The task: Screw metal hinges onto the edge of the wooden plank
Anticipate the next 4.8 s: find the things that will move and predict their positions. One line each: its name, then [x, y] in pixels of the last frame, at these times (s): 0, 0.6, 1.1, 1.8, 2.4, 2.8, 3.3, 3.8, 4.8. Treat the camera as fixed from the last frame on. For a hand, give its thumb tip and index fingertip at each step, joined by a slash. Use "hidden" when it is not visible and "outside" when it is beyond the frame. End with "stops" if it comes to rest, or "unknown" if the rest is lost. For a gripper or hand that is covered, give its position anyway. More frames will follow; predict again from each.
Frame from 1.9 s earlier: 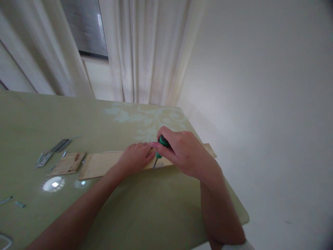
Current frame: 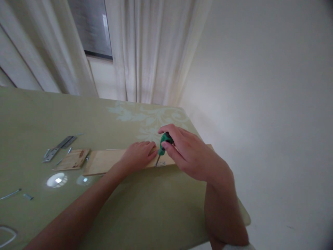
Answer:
right hand: [164, 146]/[158, 137] [159, 141]/[162, 140] [162, 138]/[161, 137] [160, 139]/[160, 136] [162, 137]/[164, 137] [162, 141]/[159, 137] [158, 144]/[156, 137] [155, 143]/[160, 142] [158, 141]/[158, 137]

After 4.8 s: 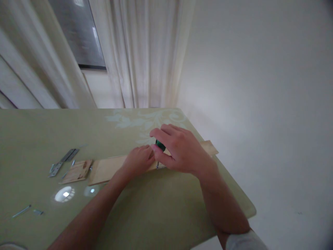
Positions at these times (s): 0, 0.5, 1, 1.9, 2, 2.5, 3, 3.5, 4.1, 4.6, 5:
right hand: [155, 143]/[155, 139] [156, 139]/[159, 136] [156, 145]/[156, 141] [157, 139]/[160, 138] [157, 143]/[156, 140] [152, 139]/[161, 133] [156, 134]/[163, 128] [159, 137]/[158, 129] [159, 138]/[157, 134] stops

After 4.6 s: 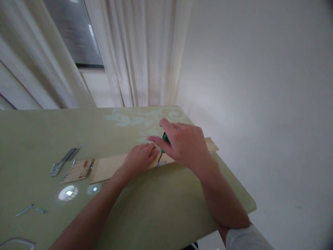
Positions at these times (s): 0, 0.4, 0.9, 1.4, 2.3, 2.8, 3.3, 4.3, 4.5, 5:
green and black screwdriver: [163, 147] [163, 147] [161, 143] [162, 148] [162, 147] [162, 145] [163, 143] [171, 138] [169, 140] [168, 141]
right hand: [156, 135]/[159, 129] [157, 135]/[158, 130] [155, 138]/[155, 131] [156, 133]/[158, 129] [153, 136]/[159, 129] [160, 137]/[153, 130] [165, 137]/[151, 122] [168, 133]/[162, 126] [167, 134]/[164, 130] [165, 136]/[163, 133]

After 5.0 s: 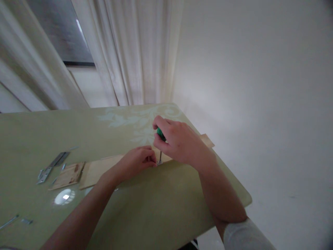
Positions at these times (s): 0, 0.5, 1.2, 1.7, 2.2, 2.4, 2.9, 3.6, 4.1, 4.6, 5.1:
green and black screwdriver: [161, 140] [162, 142] [161, 144] [163, 145] [162, 145] [161, 144] [161, 144] [165, 152] [164, 157] stops
left hand: [154, 164]/[154, 165] [152, 162]/[155, 167] [154, 162]/[155, 164] [154, 160]/[151, 163] [153, 161]/[152, 165] [149, 163]/[152, 164] [156, 161]/[152, 163] [157, 157]/[153, 161] [154, 158]/[153, 158] [156, 157]/[152, 157] [157, 156]/[151, 161]
right hand: [158, 135]/[156, 132] [160, 137]/[157, 133] [148, 139]/[158, 134] [151, 135]/[161, 130] [150, 137]/[159, 133] [150, 138]/[159, 134] [150, 136]/[159, 134] [160, 143]/[167, 139] [160, 155]/[166, 144] [155, 150]/[162, 141] [154, 152]/[161, 142]

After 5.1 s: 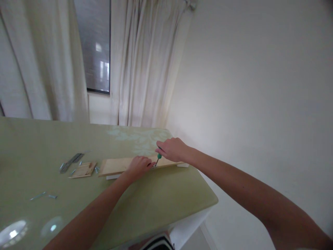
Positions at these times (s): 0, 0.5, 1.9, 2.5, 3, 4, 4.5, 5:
green and black screwdriver: [159, 156] [161, 153] [158, 149] [155, 147] [158, 148] [160, 149] [161, 148] [161, 147]
left hand: [153, 162]/[147, 167] [151, 164]/[150, 166] [79, 165]/[72, 168] [151, 173]/[155, 157] [153, 170]/[152, 164] [154, 169]/[155, 157] [153, 173]/[155, 157] [158, 170]/[160, 163]
right hand: [156, 150]/[159, 148] [160, 149]/[162, 146] [154, 140]/[156, 140] [148, 139]/[153, 140] [153, 147]/[153, 147] [158, 142]/[159, 144] stops

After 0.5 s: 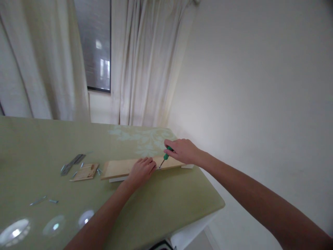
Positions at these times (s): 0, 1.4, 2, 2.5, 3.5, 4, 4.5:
green and black screwdriver: [166, 156] [163, 151] [160, 149] [163, 150] [165, 151] [167, 150] [166, 149]
left hand: [155, 167]/[154, 168] [81, 168]/[74, 170] [156, 175]/[158, 158] [157, 172]/[156, 166] [158, 171]/[158, 158] [157, 175]/[159, 159] [162, 172]/[164, 165]
right hand: [165, 151]/[167, 148] [158, 142]/[161, 141] [152, 140]/[157, 142] [158, 149]/[158, 150] [163, 144]/[164, 146] stops

